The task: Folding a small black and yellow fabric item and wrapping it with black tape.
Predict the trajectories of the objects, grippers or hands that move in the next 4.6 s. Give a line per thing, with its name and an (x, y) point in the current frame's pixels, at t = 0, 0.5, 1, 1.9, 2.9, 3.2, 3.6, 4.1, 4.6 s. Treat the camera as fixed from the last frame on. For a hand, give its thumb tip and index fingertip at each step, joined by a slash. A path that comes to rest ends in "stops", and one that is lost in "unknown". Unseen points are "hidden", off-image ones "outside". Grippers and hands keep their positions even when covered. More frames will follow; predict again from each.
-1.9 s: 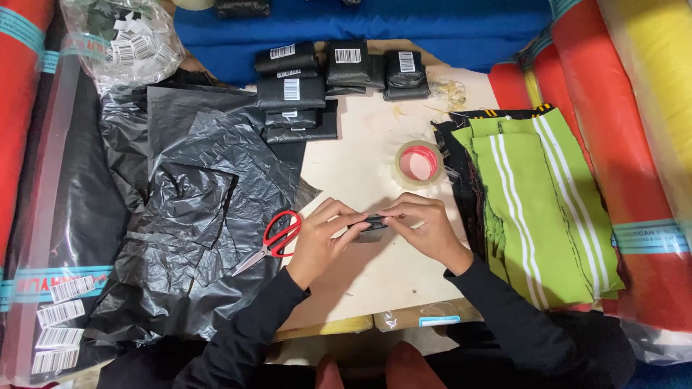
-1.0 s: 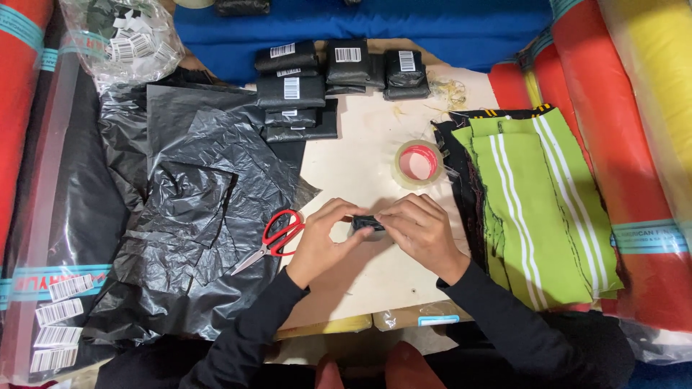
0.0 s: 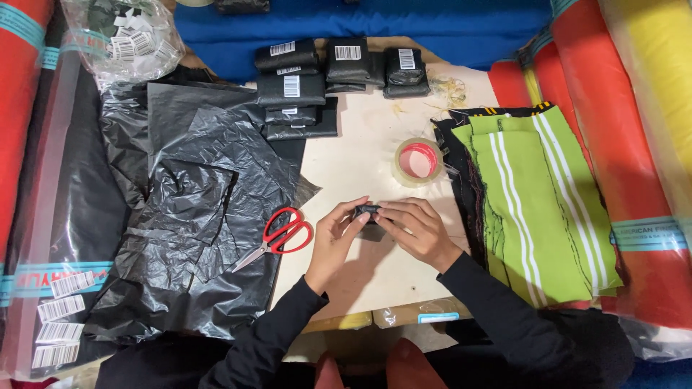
small black plastic-wrapped package: (369, 219) (369, 226) (365, 229) (364, 231) (357, 228) (360, 226) (355, 229) stops
left hand: (368, 216)/(369, 195) (364, 232)/(364, 218) (351, 236)/(354, 228) (353, 236)/(355, 230) (359, 230)/(358, 213) (350, 226)/(353, 213) (346, 225)/(351, 224) (352, 224)/(357, 216) (353, 227)/(357, 221)
right hand: (379, 214)/(376, 219) (371, 230)/(371, 214) (372, 233)/(379, 216) (372, 231)/(378, 224) (369, 233)/(371, 226) (372, 232)/(383, 219) (368, 234)/(371, 226) stops

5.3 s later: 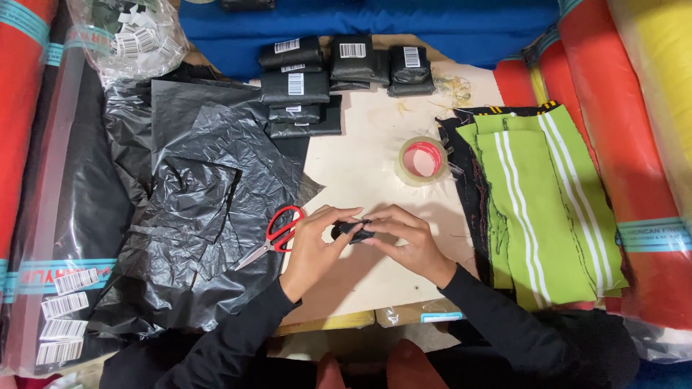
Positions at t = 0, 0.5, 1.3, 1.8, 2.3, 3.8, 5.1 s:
small black plastic-wrapped package: (354, 231) (355, 229) (369, 217) (369, 221) (371, 228) (371, 224) (366, 229)
left hand: (357, 225)/(362, 212) (363, 235)/(364, 205) (358, 227)/(357, 216) (360, 230)/(358, 227) (363, 236)/(360, 233) (355, 225)/(356, 223) (366, 232)/(362, 235)
right hand: (367, 239)/(365, 228) (371, 227)/(372, 226) (380, 219)/(389, 200) (376, 220)/(375, 207) (391, 222)/(363, 220) (382, 230)/(385, 222) (374, 231)/(377, 230)

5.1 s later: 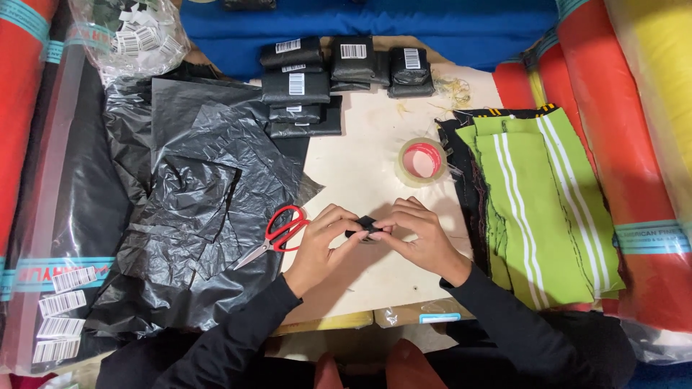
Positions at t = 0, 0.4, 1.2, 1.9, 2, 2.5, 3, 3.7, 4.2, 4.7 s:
small black plastic-wrapped package: (365, 228) (368, 227) (369, 230) (372, 231) (372, 232) (371, 236) (367, 236) (368, 238) (376, 243) (372, 235)
left hand: (366, 231)/(362, 234) (363, 232)/(351, 215) (368, 241)/(365, 236) (362, 233)/(367, 233) (360, 232)/(357, 220) (361, 231)/(363, 231) (359, 230)/(358, 230) (371, 245)/(367, 238) (365, 236)/(366, 233) (361, 231)/(363, 230)
right hand: (374, 230)/(376, 229) (376, 231)/(378, 229) (382, 231)/(383, 244) (382, 228)/(380, 223) (378, 231)/(379, 215) (377, 241)/(387, 229) (381, 239)/(381, 233) (376, 230)/(376, 226) (384, 226)/(377, 223) (382, 222)/(375, 221)

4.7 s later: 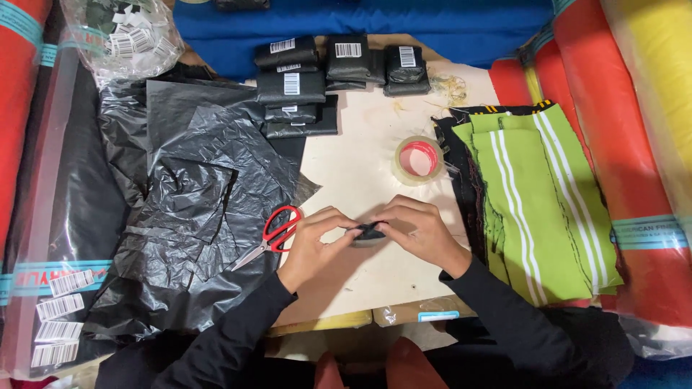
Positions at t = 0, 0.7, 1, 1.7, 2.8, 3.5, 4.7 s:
left hand: (357, 230)/(360, 229) (358, 233)/(357, 229) (356, 229)/(361, 232) (359, 231)/(356, 236) (360, 234)/(358, 230) (360, 239)/(362, 224) (334, 220)/(338, 213)
right hand: (378, 221)/(371, 220) (379, 222)/(367, 234) (372, 230)/(369, 223) (369, 235)/(370, 229) (370, 231)/(367, 234) (374, 233)/(367, 221) (373, 255)/(376, 244)

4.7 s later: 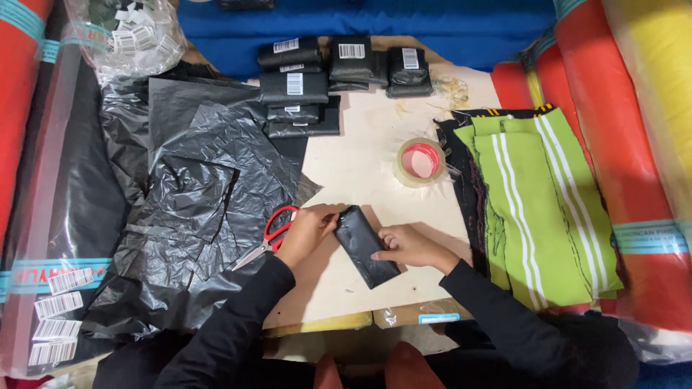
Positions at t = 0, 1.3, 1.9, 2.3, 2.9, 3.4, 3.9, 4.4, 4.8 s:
small black plastic-wrapped package: (365, 246) (367, 244) (365, 225) (363, 223) (366, 231) stops
left hand: (337, 221)/(341, 214) (350, 205)/(350, 205) (350, 193)/(352, 192) (363, 192)/(352, 205) (360, 224)/(362, 222) (363, 228)/(364, 222) (362, 224)/(365, 221) (358, 228)/(361, 225) (359, 234)/(359, 225)
right hand: (376, 256)/(379, 246) (372, 204)/(373, 206) (369, 187)/(377, 192) (376, 202)/(370, 198) (375, 220)/(376, 217) (381, 217)/(382, 220) (377, 213)/(381, 218) (375, 216)/(374, 218) (378, 223)/(378, 229)

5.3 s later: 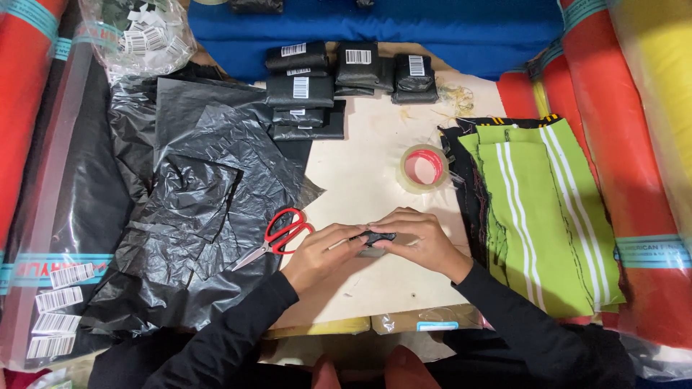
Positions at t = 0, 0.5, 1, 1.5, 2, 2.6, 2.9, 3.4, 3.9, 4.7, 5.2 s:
small black plastic-wrapped package: (374, 241) (369, 240) (369, 230) (374, 220) (375, 213) (369, 210) (366, 211) (366, 210) (373, 207) (370, 210) (365, 213)
left hand: (360, 244)/(366, 239) (364, 243)/(364, 230) (363, 242)/(371, 241) (359, 227)/(360, 228) (364, 223)/(365, 221) (360, 217)/(352, 226) (360, 214)/(360, 213) (363, 213)/(363, 212) (365, 208)/(366, 200) (359, 212)/(365, 211) (363, 214)/(362, 207)
right hand: (376, 241)/(372, 230) (373, 242)/(369, 229) (380, 234)/(373, 225) (377, 223)/(384, 212) (374, 222)/(384, 217) (373, 212)/(377, 221) (370, 216)/(377, 224) (369, 217)/(378, 223) (374, 211)/(384, 213) (378, 204)/(380, 213) (374, 215)/(375, 208)

